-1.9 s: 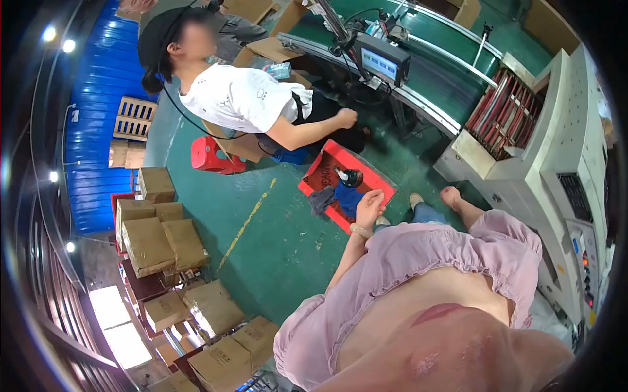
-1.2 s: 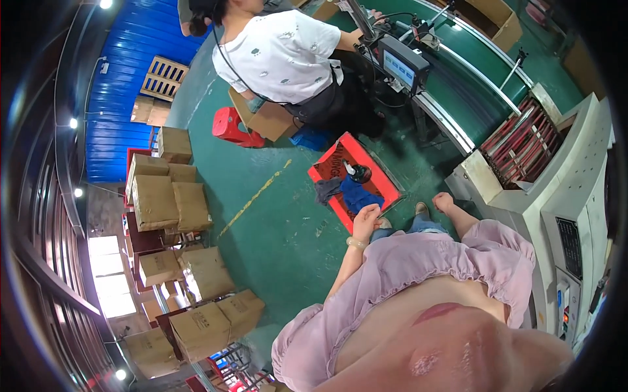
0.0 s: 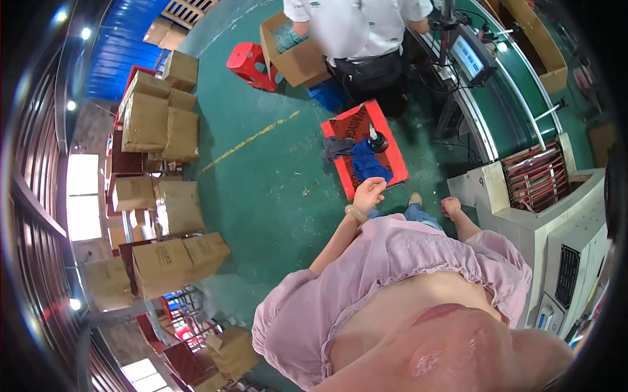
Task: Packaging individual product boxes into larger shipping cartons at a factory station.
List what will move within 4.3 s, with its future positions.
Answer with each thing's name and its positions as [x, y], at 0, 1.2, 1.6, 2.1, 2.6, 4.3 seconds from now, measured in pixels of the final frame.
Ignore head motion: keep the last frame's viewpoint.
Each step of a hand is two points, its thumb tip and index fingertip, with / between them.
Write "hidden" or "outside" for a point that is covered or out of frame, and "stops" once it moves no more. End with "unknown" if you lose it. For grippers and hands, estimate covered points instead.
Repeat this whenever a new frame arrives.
left hand: [383, 183]/[383, 181] [328, 200]/[332, 196] [343, 248]/[347, 246] [369, 244]/[372, 240] [408, 294]/[414, 291] [380, 229]/[385, 228]
right hand: [441, 201]/[441, 202] [389, 248]/[388, 249] [349, 309]/[347, 311] [359, 289]/[359, 288] [363, 315]/[362, 317] [371, 311]/[371, 311]

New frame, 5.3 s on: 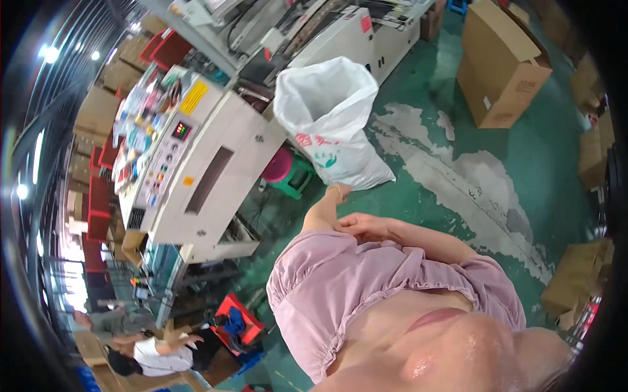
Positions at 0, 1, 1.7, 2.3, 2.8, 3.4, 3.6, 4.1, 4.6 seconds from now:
clear blue plastic box with label: hidden hidden outside outside outside [375, 4] hidden hidden hidden
left hand: [357, 186]/[355, 188] [409, 152]/[404, 152] [450, 20]/[446, 23] outside outside outside outside outside outside
right hand: [342, 232]/[340, 235] [472, 84]/[471, 84] [474, 33]/[473, 34] outside outside outside outside outside outside

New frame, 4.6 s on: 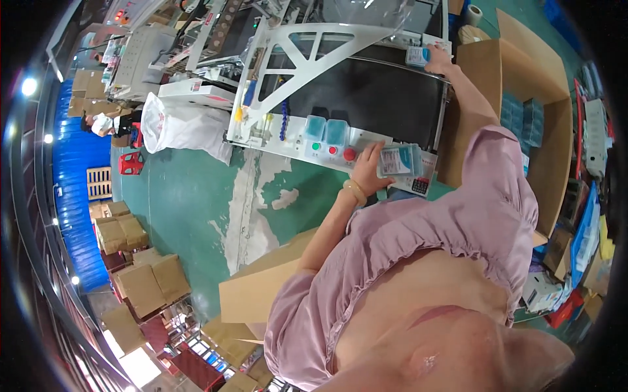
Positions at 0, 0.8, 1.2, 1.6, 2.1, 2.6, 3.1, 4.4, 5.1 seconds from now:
clear blue plastic box with label: [419, 56] [356, 67] [356, 67] [356, 67] hidden hidden hidden hidden hidden
clear blue plastic box with label: [397, 161] [405, 133] [457, 62] [440, 64] [446, 66] [422, 57] [422, 57] [422, 57] hidden
clear blue plastic box with label: hidden [402, 161] [402, 161] [402, 161] [402, 161] [402, 161] [401, 160] [439, 61] hidden
left hand: [392, 181]/[383, 142] [392, 166]/[373, 136] [365, 180]/[354, 162] [351, 192]/[339, 179] [356, 184]/[347, 171] [357, 182]/[348, 170] [374, 171]/[368, 156] [356, 183]/[348, 171] [349, 166]/[341, 153]
right hand: [427, 65]/[427, 44] [417, 136]/[421, 115] [462, 62]/[475, 68] [446, 61]/[462, 69] [450, 63]/[459, 70] [424, 100]/[424, 86] [420, 177]/[413, 141] [446, 71]/[449, 53] [415, 180]/[410, 146]

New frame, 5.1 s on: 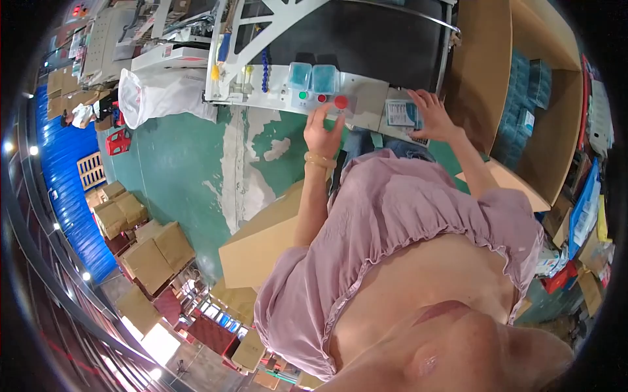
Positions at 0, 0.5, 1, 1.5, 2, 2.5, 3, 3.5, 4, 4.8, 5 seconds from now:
clear blue plastic box with label: [402, 113] [404, 115] [442, 14] [441, 0] [248, 17] [248, 17] [248, 17] [248, 17] hidden hidden hidden
clear blue plastic box with label: [299, 75] [299, 75] [299, 75] [299, 75] [296, 70] [261, 47] [249, 85] [91, 128] [80, 133] [307, 98] [313, 104]
clear blue plastic box with label: [324, 79] [324, 79] [324, 79] [324, 79] [316, 79] [415, 75] [390, 116] [400, 125] [391, 134] [391, 88] outside
left hand: [344, 118]/[334, 105] [366, 120]/[358, 107] [366, 125]/[359, 110] [357, 128]/[348, 115] [307, 78]/[288, 60] [253, 51]/[232, 50] [260, 105]/[240, 97] [101, 135]/[103, 127] [96, 124]/[88, 143] [312, 112]/[292, 88] [325, 123]/[306, 103]
right hand: [416, 133]/[411, 97] [419, 130]/[415, 98] [449, 33]/[455, 8] [446, 17]/outside [331, 95]/[312, 65] [424, 75]/[422, 71] [401, 101]/[405, 85] [407, 111]/[409, 88] [411, 114]/[413, 91] [425, 78]/[436, 55] outside/[456, 2]

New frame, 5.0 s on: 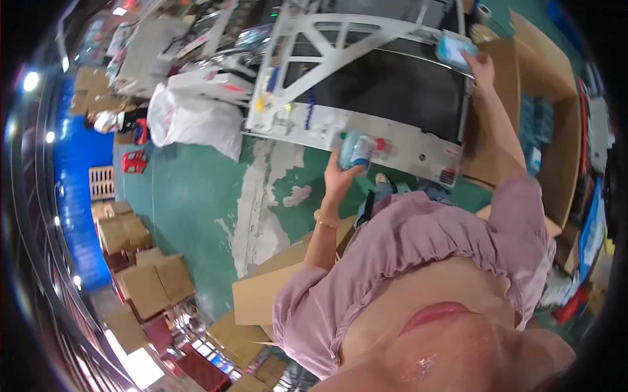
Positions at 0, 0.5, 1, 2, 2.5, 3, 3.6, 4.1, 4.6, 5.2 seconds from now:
clear blue plastic box with label: [356, 151] [422, 147] [466, 109] [467, 64] [458, 52] [458, 52] hidden hidden hidden hidden
clear blue plastic box with label: [456, 51] [442, 41] [442, 41] hidden hidden hidden hidden hidden hidden hidden
clear blue plastic box with label: hidden hidden hidden hidden hidden hidden [546, 105] [579, 120] [474, 57] [425, 49]
clear blue plastic box with label: hidden hidden hidden hidden hidden hidden hidden [569, 139] [417, 185] [359, 204]
clear blue plastic box with label: hidden hidden hidden hidden hidden hidden hidden [576, 154] [519, 168] [392, 194]
clear blue plastic box with label: hidden hidden hidden hidden hidden hidden hidden [556, 156] [494, 168] [386, 187]
clear blue plastic box with label: hidden hidden hidden hidden hidden hidden hidden [555, 164] [497, 172] [401, 186]
left hand: [364, 170]/[346, 151] [420, 163]/[407, 152] [453, 134]/[439, 119] [421, 194]/[420, 190] [521, 193]/[520, 187] [528, 171]/[514, 162] [527, 139]/[534, 149] [534, 157]/[527, 117] [422, 212]/[403, 179] [391, 216]/[361, 197]
right hand: [462, 55]/[475, 58] [435, 70]/[436, 68] [462, 132]/[461, 114] [472, 64]/[471, 70] [539, 133]/[543, 129] [544, 114]/[548, 107] [538, 110]/[545, 101] [581, 152]/[595, 133] [489, 79]/[495, 43] [433, 58]/[427, 39]

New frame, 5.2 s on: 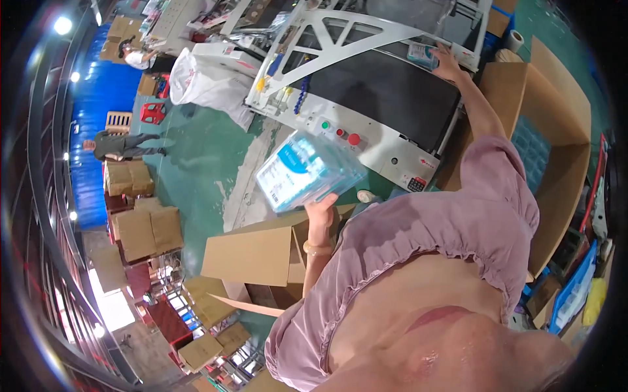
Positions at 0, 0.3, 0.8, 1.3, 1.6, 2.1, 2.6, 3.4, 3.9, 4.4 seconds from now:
clear blue plastic box with label: [424, 55] [358, 26] [358, 26] [358, 26] [358, 26] hidden hidden hidden hidden hidden
clear blue plastic box with label: [294, 171] [310, 133] [425, 38] [473, 81] [467, 76] [429, 56] [429, 56] [429, 56] hidden hidden
clear blue plastic box with label: [322, 169] [330, 142] [335, 124] [325, 133] [334, 131] [363, 128] [386, 128] [459, 70] [439, 62] [439, 62]
clear blue plastic box with label: [339, 170] [351, 144] [358, 133] [343, 142] [351, 141] [351, 145] [352, 141] [345, 148] [370, 147] [369, 138]
clear blue plastic box with label: [353, 171] [362, 149] [371, 141] [359, 149] [366, 147] [342, 154] [340, 153] [331, 160] [360, 157] [183, 137]
left hand: [336, 196]/[316, 174] [348, 167]/[330, 145] [357, 157]/[341, 131] [344, 163]/[328, 140] [349, 162]/[333, 139] [363, 159]/[337, 134] [363, 159]/[330, 138] [352, 165]/[320, 147] [371, 168]/[342, 135] [199, 142]/[163, 157]
right hand: [433, 66]/[430, 46] [382, 100]/[359, 60] [439, 65]/[447, 30] [478, 95]/[489, 76] [472, 89]/[483, 70] [397, 105]/[388, 106] [405, 121]/[396, 127] [464, 75]/[471, 84] [383, 147]/[379, 141] [382, 135]/[374, 122]

